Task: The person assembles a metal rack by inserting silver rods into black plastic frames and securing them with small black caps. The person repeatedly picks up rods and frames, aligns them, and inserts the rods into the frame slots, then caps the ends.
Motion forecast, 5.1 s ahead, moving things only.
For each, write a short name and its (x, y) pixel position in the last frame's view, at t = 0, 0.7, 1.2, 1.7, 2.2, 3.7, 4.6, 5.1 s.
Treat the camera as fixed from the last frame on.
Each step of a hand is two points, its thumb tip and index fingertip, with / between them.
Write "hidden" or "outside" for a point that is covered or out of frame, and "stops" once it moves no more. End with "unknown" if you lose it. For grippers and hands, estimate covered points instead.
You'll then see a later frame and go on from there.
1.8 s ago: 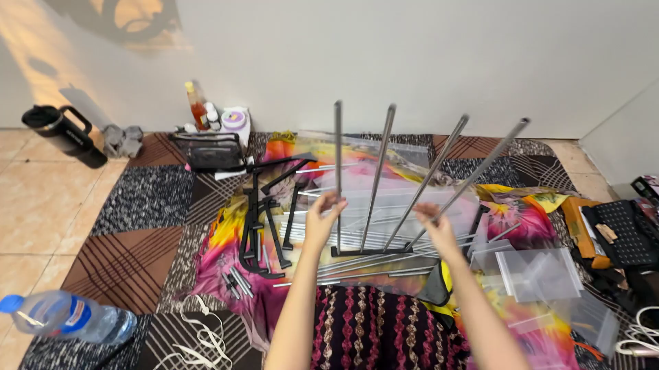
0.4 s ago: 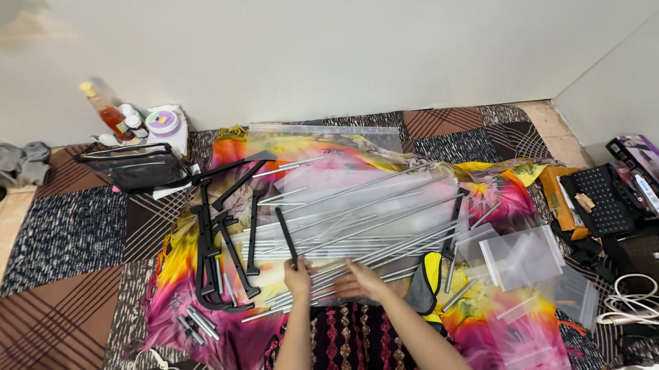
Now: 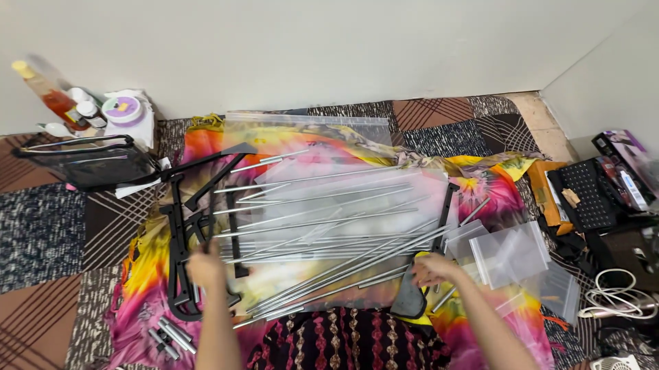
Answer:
rack section of four silver rods in a black frame: (309, 218) (311, 205) (311, 205) (318, 217) (350, 190) outside (368, 368) outside
black plastic side frame: (444, 216) (444, 212) (465, 166) (494, 192) (502, 190) (446, 203) (641, 161) (525, 51)
left hand: (215, 242)/(205, 248) (333, 256)/(328, 233) (347, 257)/(339, 246) (325, 217)/(327, 207) (339, 186)/(338, 179) (338, 191)/(341, 182) (307, 202)/(316, 187) (330, 207)/(328, 176)
right hand: (412, 258)/(409, 272) (436, 211)/(445, 215) (454, 182)/(467, 178) (478, 184)/(478, 180) (480, 185)/(481, 178) (439, 238)/(434, 203) (595, 215)/(609, 169) (560, 115)/(510, 115)

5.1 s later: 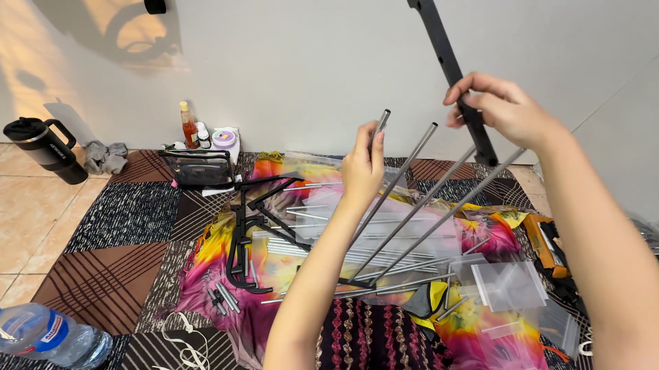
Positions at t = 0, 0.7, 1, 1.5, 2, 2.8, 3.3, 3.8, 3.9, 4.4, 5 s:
rack section of four silver rods in a black frame: (396, 206) (349, 209) (349, 238) (360, 243) (358, 246) (344, 247) (348, 250) (346, 253) (345, 252) (341, 252) (337, 245)
black plastic side frame: (453, 77) (465, 140) (471, 179) (480, 214) (480, 220) (490, 242) (480, 242) (481, 240) (480, 240) (473, 235) (460, 243)
left hand: (379, 133)/(378, 126) (426, 126)/(411, 126) (440, 162)/(426, 161) (441, 179)/(428, 178) (440, 185)/(428, 185) (446, 190)/(431, 189) (445, 224)/(439, 208) (448, 231)/(434, 230) (447, 230)/(435, 230) (442, 225)/(429, 230) (444, 229)/(431, 236)
right hand: (468, 98)/(450, 98) (467, 131)/(454, 124) (470, 160)/(456, 161) (471, 185)/(460, 189) (464, 191)/(456, 197) (463, 196)/(458, 207) (463, 195)/(454, 199) (462, 195)/(451, 210) (464, 195)/(453, 208) (462, 200)/(448, 215) (454, 214)/(449, 225)

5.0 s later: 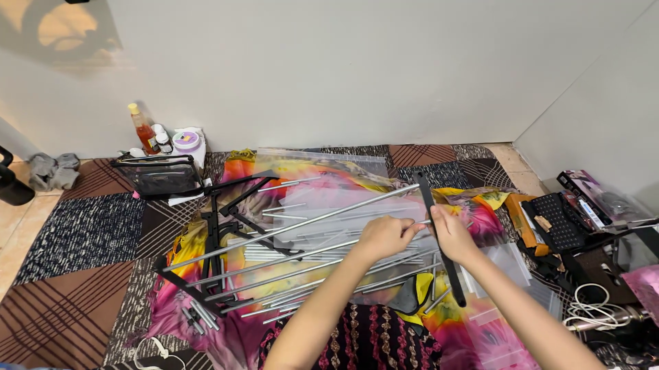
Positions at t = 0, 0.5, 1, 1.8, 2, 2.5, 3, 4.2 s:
rack section of four silver rods in a black frame: (314, 255) (308, 245) (314, 258) (328, 225) (342, 219) (337, 219) (329, 222) (327, 215)
black plastic side frame: (442, 238) (424, 216) (424, 213) (432, 170) (443, 168) (440, 171) (443, 169) (458, 168)
left hand: (424, 228)/(412, 235) (404, 203)/(393, 206) (426, 242)/(418, 225) (447, 218)/(434, 215) (448, 208)/(440, 204) (440, 200)/(433, 197) (442, 204)/(436, 198) (457, 201)/(451, 198)
right hand: (433, 209)/(429, 219) (462, 214)/(424, 219) (429, 231)/(417, 219) (437, 177)/(436, 181) (455, 178)/(447, 179) (447, 179)/(443, 183) (453, 175)/(446, 180) (472, 181)/(452, 186)

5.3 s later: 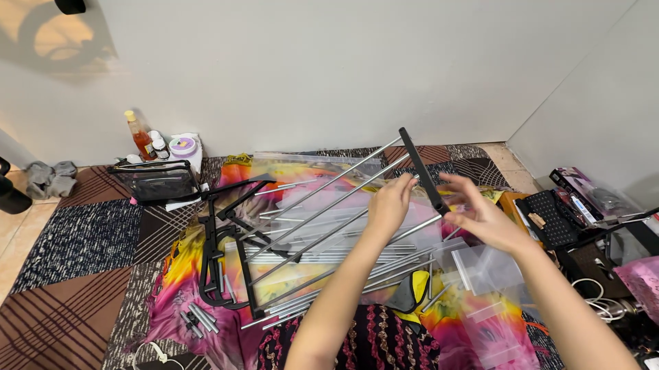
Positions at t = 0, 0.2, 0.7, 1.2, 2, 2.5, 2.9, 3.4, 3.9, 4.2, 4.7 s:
rack section of four silver rods in a black frame: (338, 224) (336, 228) (335, 225) (326, 252) (314, 212) (335, 207) (313, 192) (308, 171) (312, 176) (303, 171) (284, 164)
black plastic side frame: (423, 172) (421, 178) (423, 170) (418, 183) (446, 175) (457, 178) (464, 169) (467, 159) (464, 163) stops
left hand: (414, 183)/(410, 182) (413, 184)/(410, 180) (439, 220)/(434, 210) (435, 211)/(431, 208) (453, 235)/(458, 224) (466, 237)/(461, 228) (465, 242)/(466, 233) (457, 233)/(458, 222) (459, 234)/(458, 223) (457, 236)/(459, 227) (441, 239)/(451, 231)
right hand: (443, 218)/(442, 176) (429, 217)/(426, 185) (434, 201)/(430, 175) (443, 197)/(434, 188) (457, 184)/(450, 192) (468, 189)/(451, 198) (476, 192)/(458, 198) (478, 181)/(460, 198) (474, 183)/(447, 197) (471, 186)/(443, 199) (472, 189)/(451, 199)

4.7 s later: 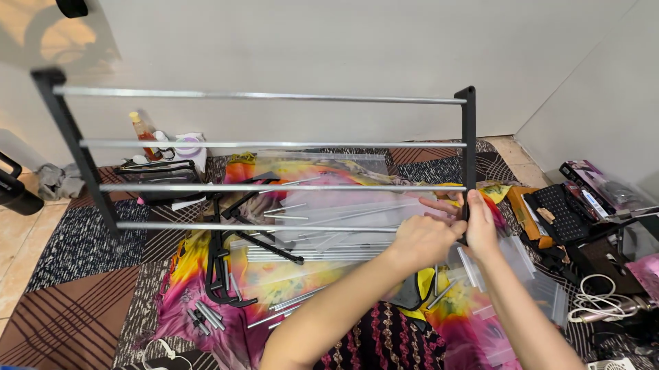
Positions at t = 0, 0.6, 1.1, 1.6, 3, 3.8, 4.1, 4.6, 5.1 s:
rack section of four silver rods in a black frame: (288, 164) (379, 169) (388, 174) (364, 174) (368, 177) (367, 189) (370, 197) (325, 191) (341, 190)
black plastic side frame: (470, 164) (519, 160) (541, 167) (517, 175) (507, 173) (526, 178) (529, 185) (415, 222) (330, 260)
left hand: (445, 240)/(455, 231) (202, 149)/(174, 156) (222, 168)/(215, 174) (196, 157)/(209, 173) (203, 164)/(218, 169) (202, 162)/(231, 169) (206, 172)/(238, 187) (205, 124)/(214, 145) (371, 58)/(354, 92)
right hand: (476, 189)/(456, 199) (520, 188)/(504, 196) (543, 194)/(525, 209) (528, 160)/(504, 179) (512, 160)/(498, 173) (557, 147)/(516, 157) (559, 159)/(510, 161) (489, 155)/(489, 148) (382, 72)/(391, 101)

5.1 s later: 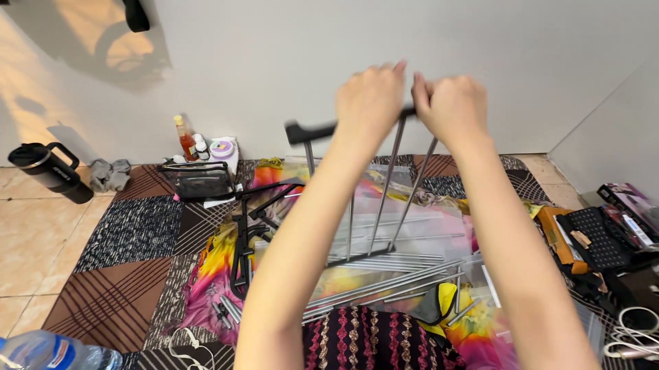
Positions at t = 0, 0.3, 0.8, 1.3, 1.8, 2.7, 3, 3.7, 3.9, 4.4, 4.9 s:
rack section of four silver rods in a black frame: (369, 190) (370, 205) (371, 211) (372, 208) (370, 201) (354, 162) (349, 184) (357, 251) (354, 252) (351, 249) (343, 249)
black plastic side frame: (355, 257) (349, 261) (351, 269) (350, 267) (353, 261) (420, 216) (458, 189) (437, 232) (431, 232) (423, 233) (412, 239)
left hand: (405, 65)/(386, 96) (394, 104)/(371, 133) (388, 113)/(365, 143) (390, 107)/(372, 135) (382, 99)/(366, 130) (299, 84)/(273, 106) (239, 161)/(237, 187) (268, 272)/(265, 267) (268, 277)/(265, 270) (272, 269)/(267, 267) (242, 285)/(236, 277)
right hand: (414, 78)/(422, 106) (414, 105)/(429, 125) (426, 119)/(431, 136) (433, 113)/(437, 130) (424, 108)/(429, 126) (492, 151)/(506, 146) (457, 207)/(456, 212) (448, 253)/(453, 245) (440, 256)/(453, 244) (318, 264)/(316, 247) (272, 276)/(265, 261)

